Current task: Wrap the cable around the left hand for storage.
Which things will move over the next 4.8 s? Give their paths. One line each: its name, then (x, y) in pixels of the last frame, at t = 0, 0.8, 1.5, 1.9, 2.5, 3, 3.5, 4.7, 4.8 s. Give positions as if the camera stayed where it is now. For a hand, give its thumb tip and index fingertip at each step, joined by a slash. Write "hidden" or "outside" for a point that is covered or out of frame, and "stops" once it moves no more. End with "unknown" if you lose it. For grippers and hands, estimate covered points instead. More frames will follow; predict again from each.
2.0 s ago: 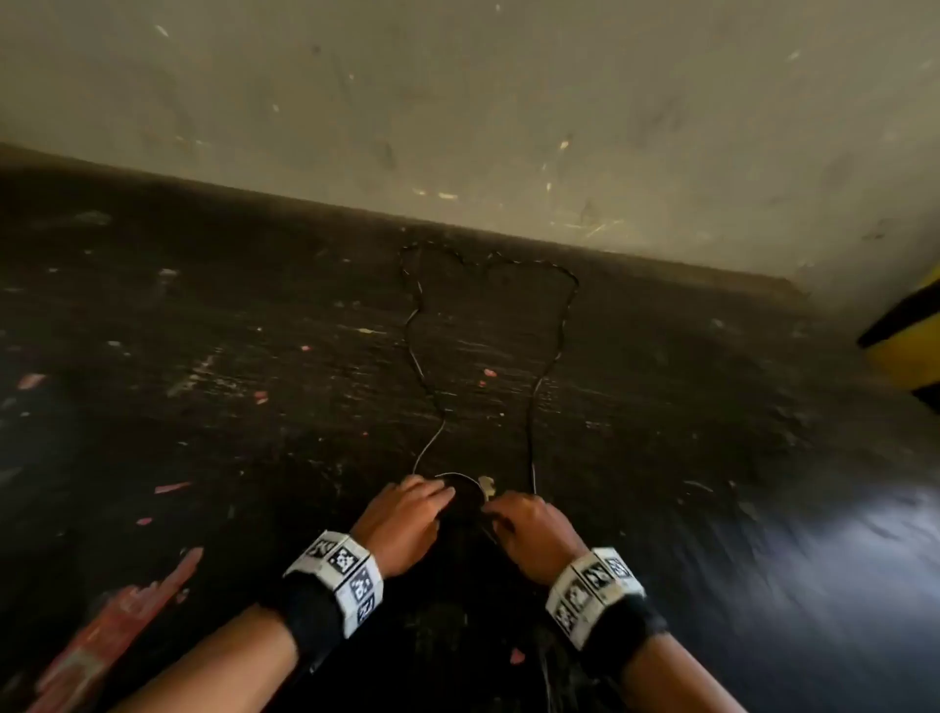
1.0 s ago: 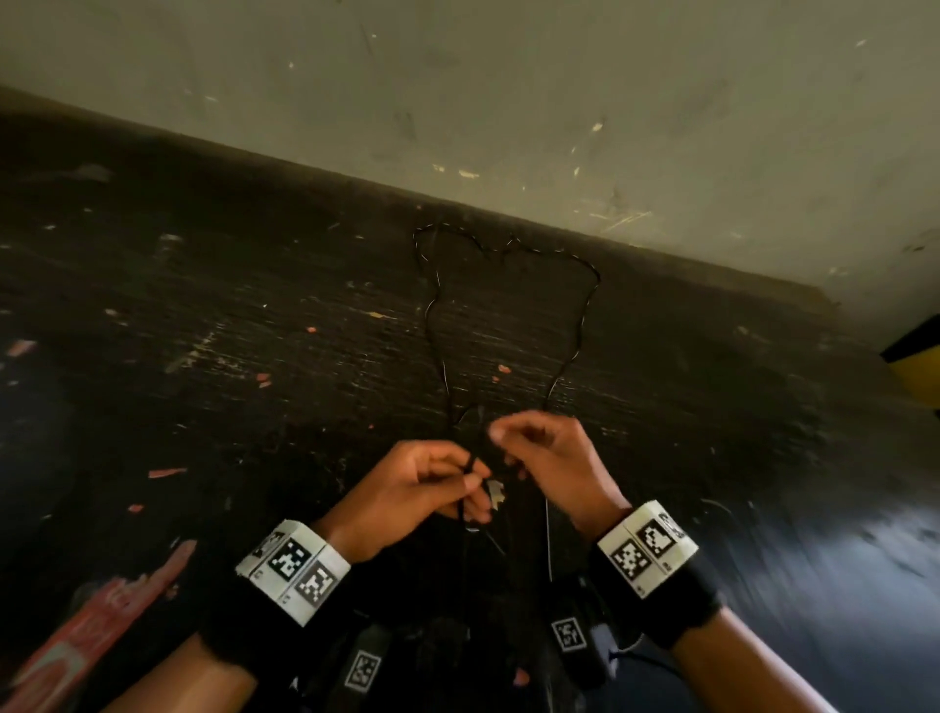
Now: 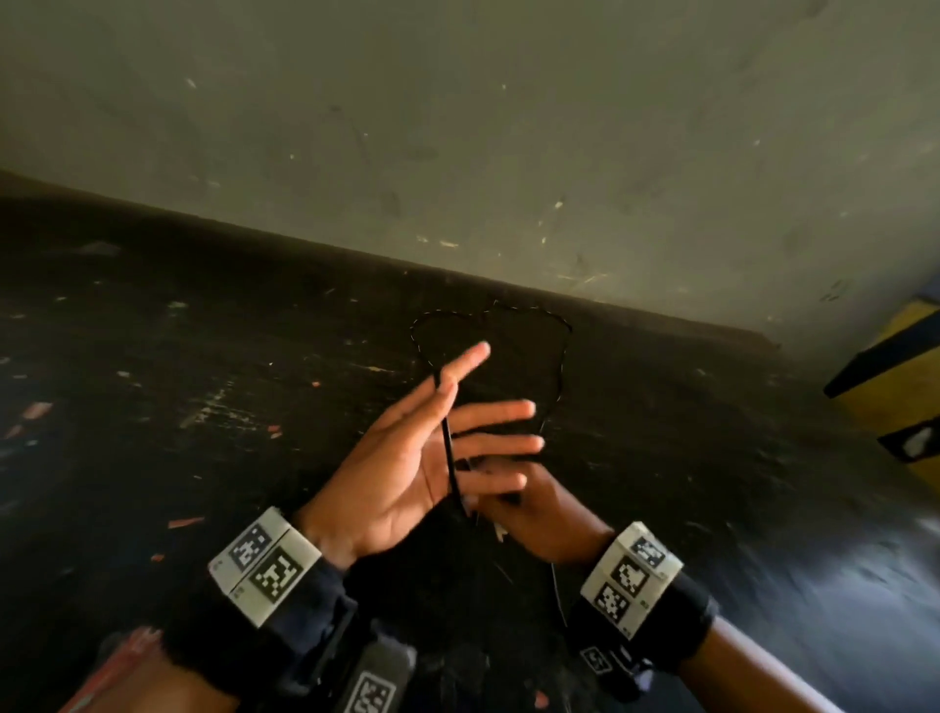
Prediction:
black cable: (477, 313) (501, 342) (537, 439) (503, 421) (500, 475) (500, 439) (451, 387) (491, 456) (486, 459)
left hand: (452, 382)/(493, 348) (437, 418)/(446, 378) (485, 459)/(521, 432) (475, 362)/(527, 335) (497, 411)/(510, 373) (504, 430)/(557, 407) (448, 297)/(478, 268) (511, 421)/(558, 394) (513, 414)/(566, 388)
right hand: (473, 495)/(459, 488) (565, 482)/(580, 478) (532, 392)/(539, 392) (511, 418)/(508, 447) (507, 476)/(503, 475) (550, 361)/(551, 369) (464, 478)/(445, 471) (555, 338)/(565, 341) (538, 343)/(551, 351)

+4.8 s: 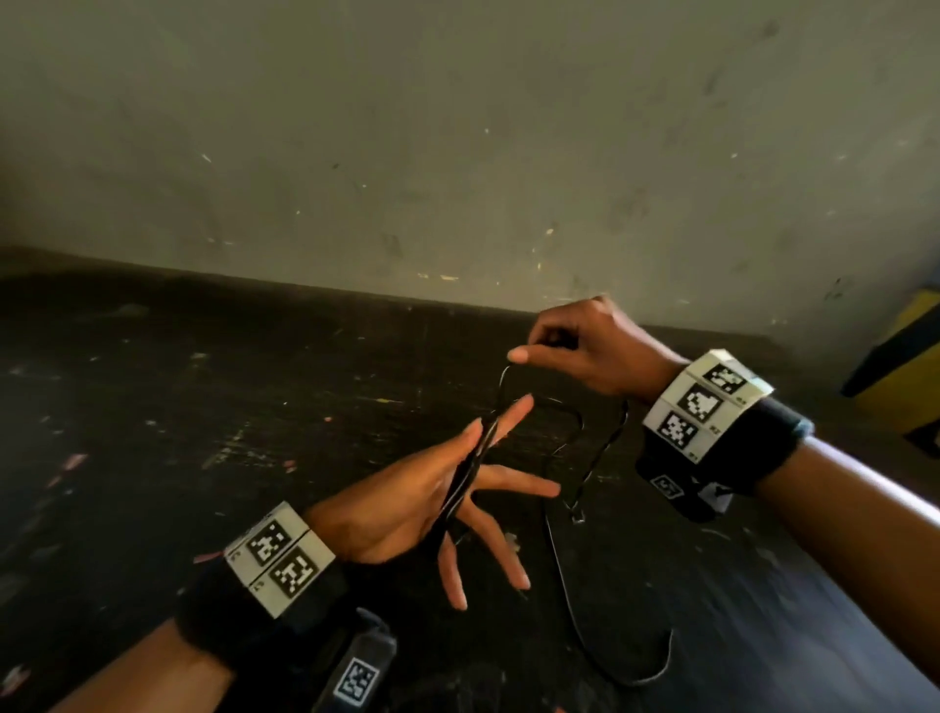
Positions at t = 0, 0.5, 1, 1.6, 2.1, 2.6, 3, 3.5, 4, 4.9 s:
black cable: (470, 463) (434, 375) (453, 464) (457, 481) (436, 358) (452, 466) (450, 483) (453, 360) (456, 404) (469, 341)
left hand: (485, 417)/(535, 391) (427, 300)/(441, 270) (474, 409)/(481, 374) (470, 415)/(517, 392) (429, 286)/(449, 263) (478, 402)/(493, 387) (474, 422)/(516, 400) (446, 288)/(478, 266) (474, 339)/(488, 314) (464, 269)/(506, 247)
right hand: (511, 354)/(528, 362) (444, 512)/(422, 478) (500, 488)/(489, 482) (513, 377)/(522, 387) (434, 482)/(415, 468) (498, 436)/(505, 434) (513, 343)/(537, 342) (464, 428)/(451, 427) (486, 447)/(486, 451) (500, 377)/(484, 396)

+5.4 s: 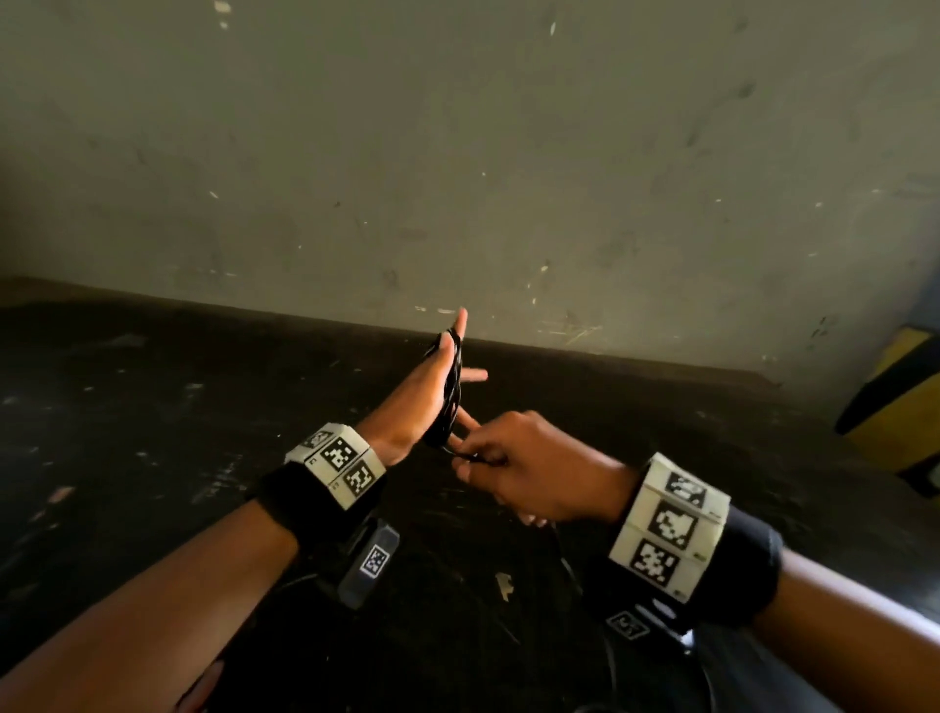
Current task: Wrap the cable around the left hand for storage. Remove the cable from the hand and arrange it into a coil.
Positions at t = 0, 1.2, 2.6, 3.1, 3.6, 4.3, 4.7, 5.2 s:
black cable: (449, 393) (443, 347) (436, 341) (452, 446) (420, 495) (390, 614) outside outside
left hand: (456, 331)/(469, 304) (433, 281)/(450, 255) (431, 278)/(441, 245) (464, 389)/(507, 466) (442, 427)/(492, 506) (370, 528)/(378, 591) (327, 646)/(348, 699) outside/(226, 708)
right hand: (458, 464)/(453, 471) (446, 458)/(448, 468) (439, 454)/(426, 453) (482, 403)/(481, 408) (466, 440)/(433, 426) (404, 538)/(408, 578) (351, 660)/(357, 687) (347, 691)/(339, 689)

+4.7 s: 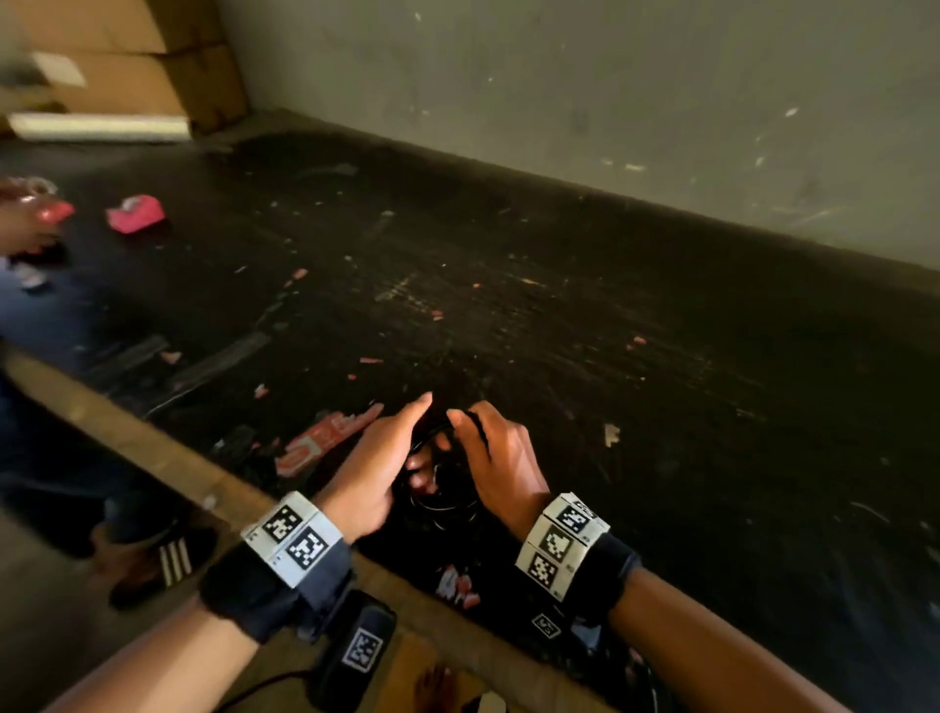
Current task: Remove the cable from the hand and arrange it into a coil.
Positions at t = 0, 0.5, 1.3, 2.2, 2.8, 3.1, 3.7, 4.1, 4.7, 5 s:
black cable: (444, 478) (378, 491) (419, 469) (624, 462) (694, 473) (717, 468) (719, 435) (721, 443) (741, 464) (739, 463)
black tape strip: hidden hidden hidden (648, 401) (723, 381) (758, 368) (737, 394) (750, 353) (785, 370) (786, 374)
left hand: (439, 396)/(446, 431) (371, 422)/(375, 420) (452, 419)/(448, 438) (636, 408)/(639, 435) (694, 388)/(693, 414) (733, 383)/(743, 404) (713, 340)/(702, 363) (734, 351)/(723, 352) (750, 368)/(763, 404) (751, 372)/(772, 405)
right hand: (453, 411)/(456, 434) (454, 447)/(450, 446) (461, 424)/(455, 426) (670, 388)/(654, 412) (752, 422)/(736, 395) (788, 399)/(788, 385) (751, 431)/(758, 416) (756, 408)/(749, 403) (781, 399)/(771, 376) (782, 386)/(772, 376)

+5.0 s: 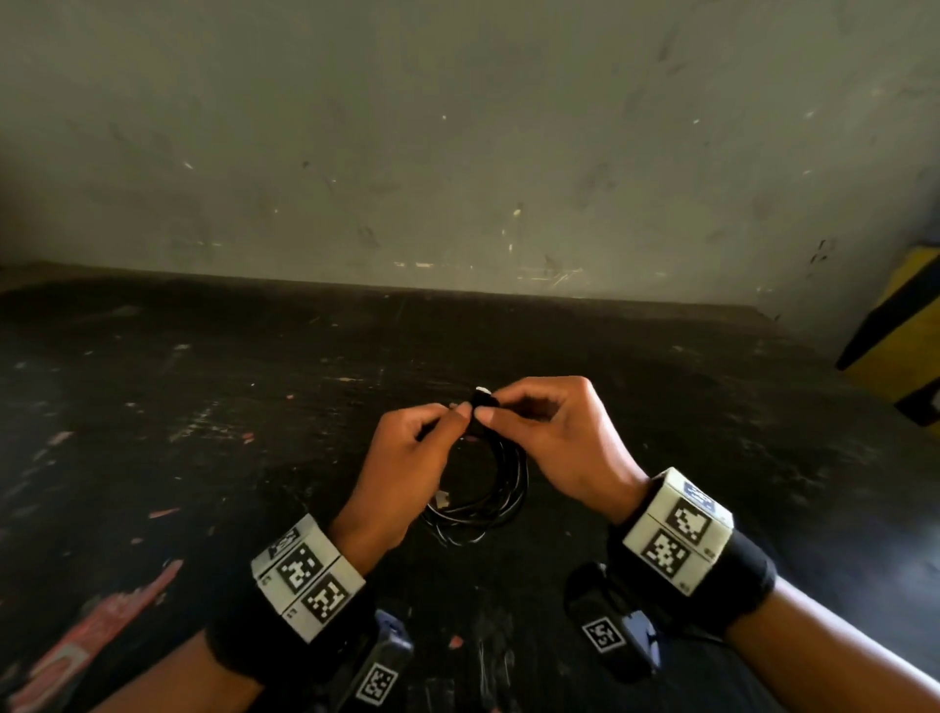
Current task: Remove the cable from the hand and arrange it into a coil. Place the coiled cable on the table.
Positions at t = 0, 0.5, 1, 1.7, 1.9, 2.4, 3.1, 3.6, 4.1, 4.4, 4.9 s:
black cable: (476, 482) (464, 499) (406, 485) (255, 604) (198, 635) (199, 664) (401, 570) (460, 525) (464, 491) (456, 485) (470, 493)
black tape strip: (483, 400) (482, 420) (462, 478) hidden hidden hidden hidden (483, 590) (488, 548) (459, 545) (474, 556)
black tape strip: hidden hidden hidden hidden hidden hidden (434, 490) (521, 433) (494, 462) (487, 462) (479, 439)
left hand: (465, 406)/(485, 427) (468, 435)/(480, 440) (374, 445)/(379, 459) (225, 540)/(234, 555) (165, 550)/(175, 545) (213, 568)/(217, 592) (413, 496)/(402, 516) (456, 447)/(460, 465) (456, 414)/(460, 440) (447, 423)/(447, 444) (468, 435)/(479, 454)
right hand: (482, 410)/(477, 404) (478, 430)/(471, 423) (462, 474)/(459, 468) (264, 569)/(264, 568) (245, 580)/(249, 592) (271, 606)/(274, 614) (442, 493)/(441, 488) (502, 449)/(501, 438) (479, 468)/(470, 457) (480, 476)/(471, 465) (489, 466)/(472, 468)

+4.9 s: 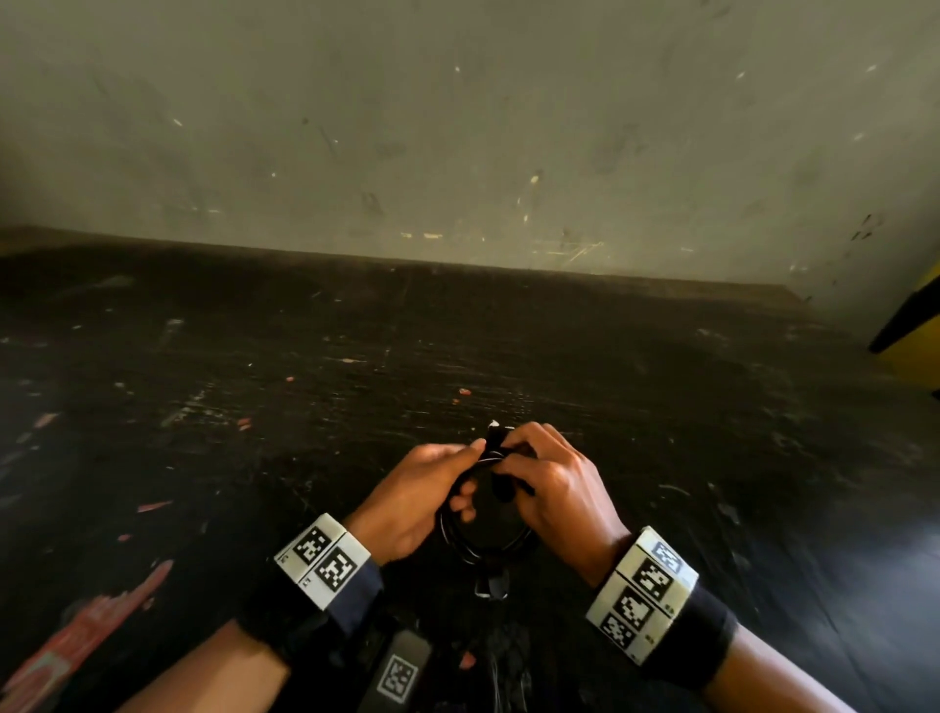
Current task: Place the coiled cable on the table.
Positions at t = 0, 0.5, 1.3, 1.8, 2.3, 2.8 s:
black cable: (488, 509) (492, 518) (478, 531) (505, 517) (479, 574) (480, 576)
black tape strip: (492, 582) (493, 586) (468, 543) (457, 522) (435, 570) (436, 577)
black tape strip: (499, 447) (492, 448) (505, 458) (554, 509) (523, 565) (523, 575)
left hand: (486, 441)/(498, 463) (484, 453)/(495, 468) (493, 468)/(489, 491) (452, 520)/(457, 515) (423, 576)/(426, 566) (427, 573)/(416, 565)
right hand: (511, 481)/(490, 479) (499, 481)/(488, 471) (499, 474)/(494, 453) (554, 502)/(549, 490) (530, 570)/(528, 564) (528, 573)/(541, 568)

